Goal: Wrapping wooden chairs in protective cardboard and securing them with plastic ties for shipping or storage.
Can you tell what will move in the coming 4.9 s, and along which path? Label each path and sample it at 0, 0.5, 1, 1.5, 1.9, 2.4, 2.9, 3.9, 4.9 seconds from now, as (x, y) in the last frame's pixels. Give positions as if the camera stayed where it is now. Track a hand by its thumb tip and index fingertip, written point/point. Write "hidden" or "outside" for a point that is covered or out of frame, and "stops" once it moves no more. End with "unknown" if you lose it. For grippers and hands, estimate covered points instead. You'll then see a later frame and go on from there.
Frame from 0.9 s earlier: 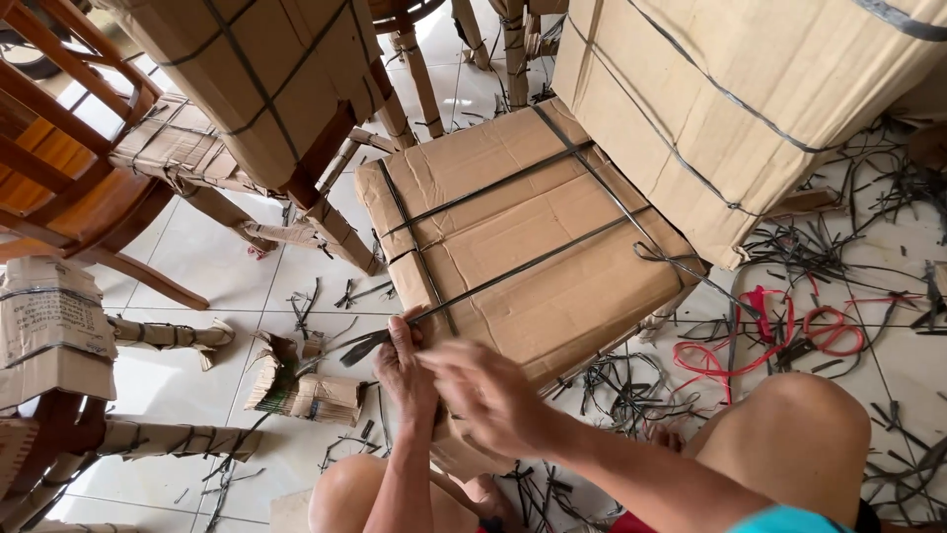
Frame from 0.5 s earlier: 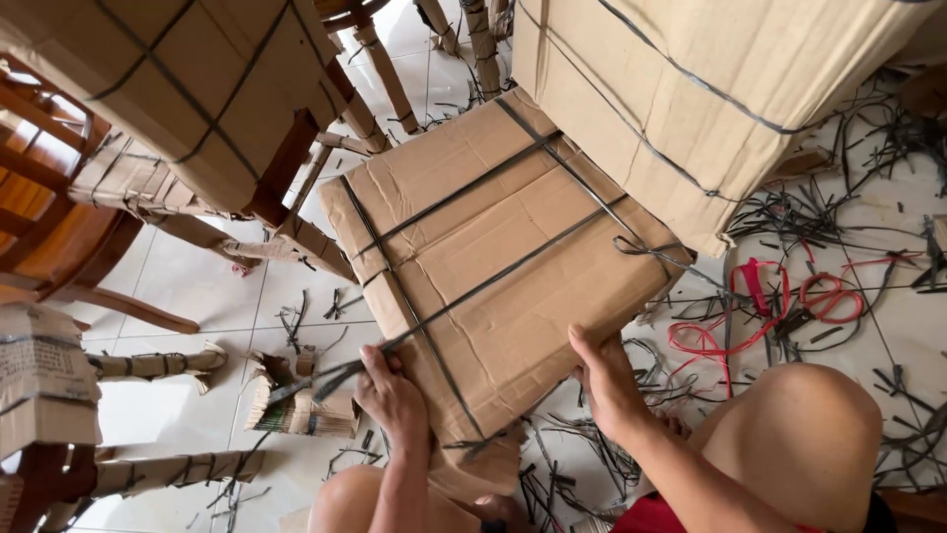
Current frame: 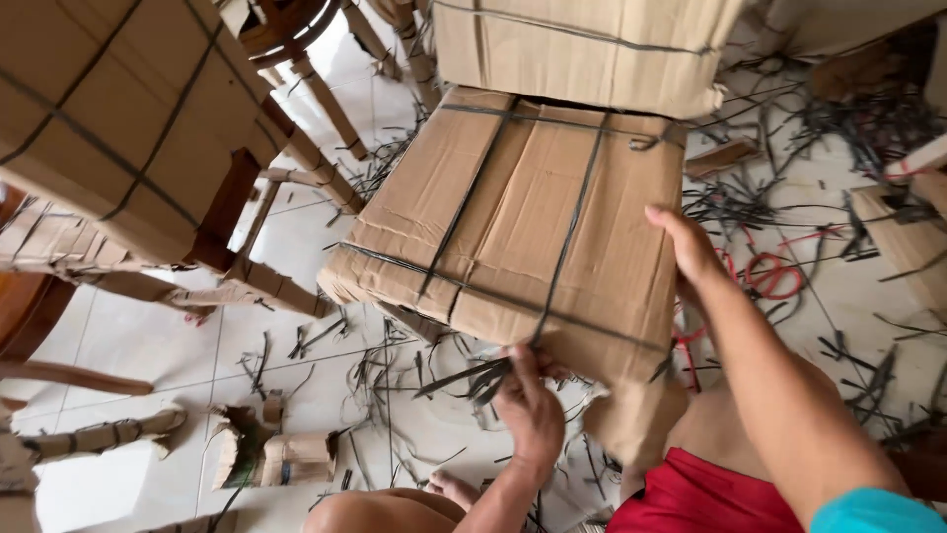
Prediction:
black plastic tie string: (536, 335) (570, 356) (567, 360) (587, 375) (593, 336) (561, 360) (550, 360) (533, 339) (512, 342)
left hand: (517, 349)/(548, 348) (561, 364)/(585, 384) (533, 388)/(534, 409) (557, 380)/(551, 381) (581, 382)/(586, 362) (544, 359)/(565, 374) (548, 377)/(558, 393) (516, 363)/(529, 342) (504, 357)/(521, 364)
right hand: (655, 212)/(642, 222) (607, 333)/(566, 321) (587, 355)/(588, 358) (567, 396)/(571, 413) (588, 368)/(570, 382) (547, 464)/(532, 450) (503, 517)/(479, 500) (540, 390)/(536, 338) (503, 494)/(511, 491)

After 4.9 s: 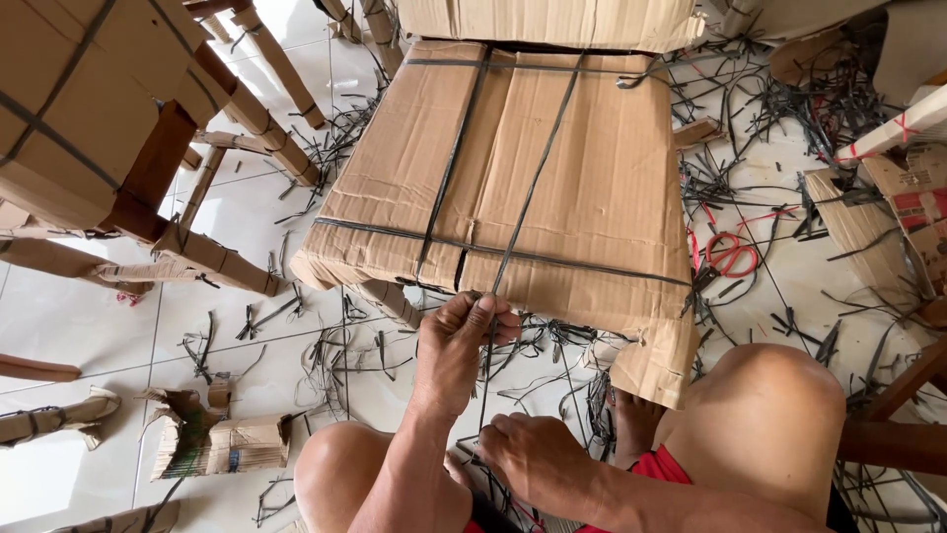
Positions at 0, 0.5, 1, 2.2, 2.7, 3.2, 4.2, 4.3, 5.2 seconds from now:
black plastic tie string: (494, 290) (506, 298) (534, 283) stops
left hand: (487, 301)/(504, 310) (499, 304)/(513, 314) (515, 295)/(520, 295) (482, 275)/(496, 306) (511, 310)/(531, 320) (548, 325)/(550, 355) (483, 298)/(506, 318) (488, 297)/(506, 317) (510, 314)/(514, 315)
right hand: (488, 453)/(496, 449) (523, 490)/(532, 485) (561, 348)/(552, 359) (525, 325)/(531, 335) (521, 363)/(516, 372) (555, 332)/(543, 322) (532, 318)/(522, 320) (534, 321)/(521, 319) (523, 335)/(509, 295)

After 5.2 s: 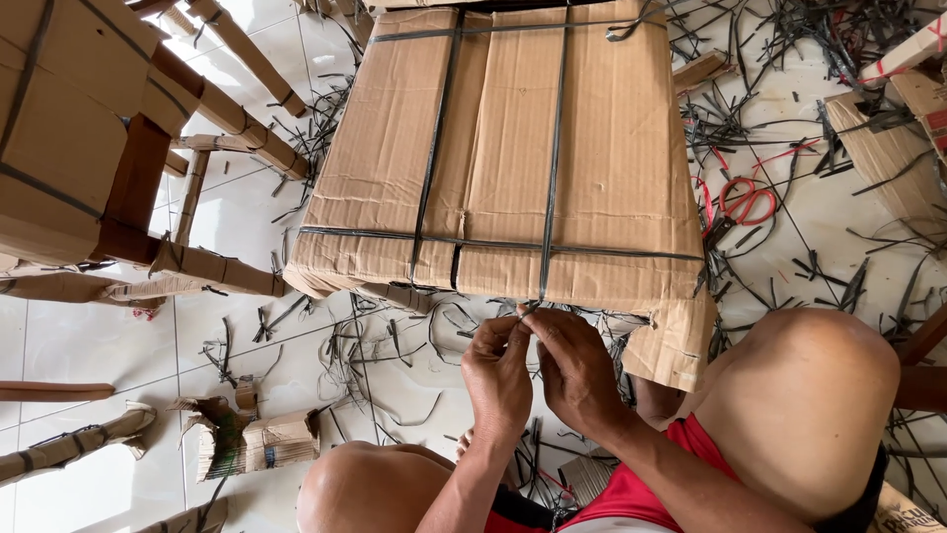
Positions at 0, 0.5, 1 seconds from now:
left hand: (525, 325)/(530, 325) (527, 333)/(504, 318) (530, 336)/(509, 318)
right hand: (543, 348)/(523, 309) (536, 334)/(533, 310) (544, 325)/(535, 324)

